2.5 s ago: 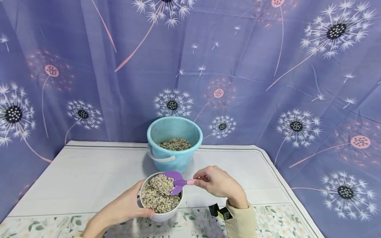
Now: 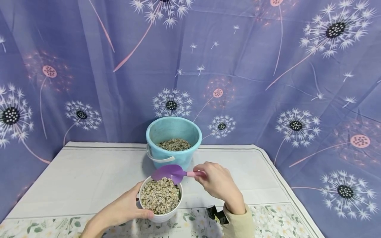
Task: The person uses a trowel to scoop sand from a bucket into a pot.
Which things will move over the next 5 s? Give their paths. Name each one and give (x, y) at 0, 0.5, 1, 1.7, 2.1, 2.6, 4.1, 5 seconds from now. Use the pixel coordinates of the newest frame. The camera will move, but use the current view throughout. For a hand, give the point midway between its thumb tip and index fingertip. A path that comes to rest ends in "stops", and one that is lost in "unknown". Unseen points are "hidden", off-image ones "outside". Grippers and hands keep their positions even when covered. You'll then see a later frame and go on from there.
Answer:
purple trowel with pink handle: (179, 174) (180, 172) (177, 174) (187, 145) (188, 135) (185, 134) (178, 134) (182, 135)
left hand: (155, 195) (155, 195) (156, 194) (147, 164) (149, 145) (151, 134) stops
right hand: (196, 178) (198, 175) (194, 176) (203, 149) (201, 138) (196, 135) (186, 131) (189, 131)

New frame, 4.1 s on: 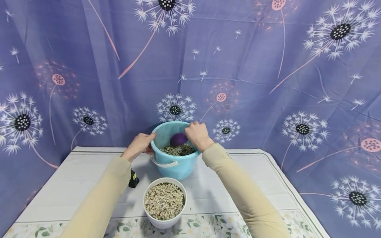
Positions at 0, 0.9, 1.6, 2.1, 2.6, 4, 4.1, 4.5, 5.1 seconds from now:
purple trowel with pink handle: (182, 138) (185, 139) (188, 150) (185, 151) (185, 152) (182, 141) (183, 141) (186, 141) (189, 146)
left hand: (157, 140) (157, 138) (157, 138) (157, 138) (158, 138) (157, 137) (157, 137) (157, 138) (145, 156)
right hand: (190, 135) (193, 135) (197, 144) (194, 151) (194, 151) (196, 140) (197, 140) (200, 141) (206, 145)

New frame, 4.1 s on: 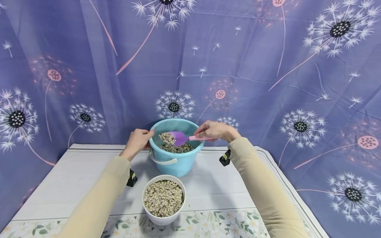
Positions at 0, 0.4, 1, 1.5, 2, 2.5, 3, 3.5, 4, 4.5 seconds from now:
purple trowel with pink handle: (182, 139) (185, 138) (188, 143) (189, 163) (185, 183) (184, 184) stops
left hand: (156, 135) (156, 135) (144, 154) (150, 185) (154, 196) (157, 197) stops
right hand: (196, 138) (199, 138) (205, 143) (208, 162) (202, 182) (200, 186) (198, 187) stops

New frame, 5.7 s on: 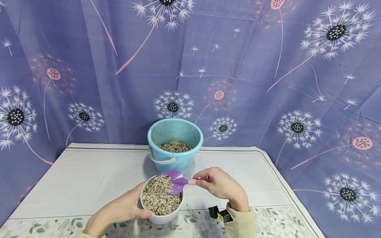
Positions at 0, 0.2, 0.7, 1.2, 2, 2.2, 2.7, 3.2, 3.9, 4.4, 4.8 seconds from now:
purple trowel with pink handle: (180, 182) (179, 182) (178, 177) (178, 175) (177, 174) (178, 176) (180, 169) (187, 150) (188, 134) stops
left hand: (157, 194) (157, 193) (157, 193) (156, 194) (157, 194) (157, 193) (156, 195) (149, 171) (149, 137) (153, 135) (153, 135)
right hand: (194, 183) (193, 182) (189, 179) (191, 177) (195, 176) (195, 177) (195, 173) (204, 157) (199, 137) stops

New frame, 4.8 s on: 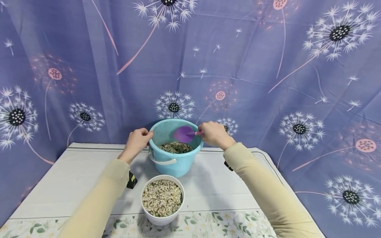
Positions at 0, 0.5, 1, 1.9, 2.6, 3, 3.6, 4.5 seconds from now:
purple trowel with pink handle: (189, 134) (186, 135) (179, 136) (179, 136) (187, 146) (185, 149) (178, 150) (184, 138)
right hand: (199, 135) (196, 133) (189, 130) (187, 133) (196, 136) (195, 146) (189, 149) (199, 139)

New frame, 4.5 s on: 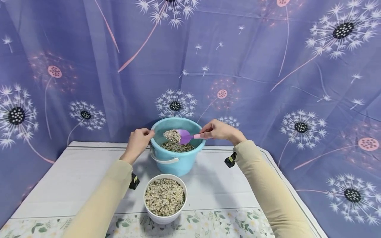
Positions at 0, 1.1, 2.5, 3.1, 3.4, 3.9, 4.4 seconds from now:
purple trowel with pink handle: (186, 137) (190, 150) (180, 185) (183, 186) (184, 186) (183, 184) (184, 180)
left hand: (156, 133) (147, 159) (158, 194) stops
right hand: (201, 137) (208, 150) (195, 186) (199, 186) (200, 184) (199, 183) (202, 178)

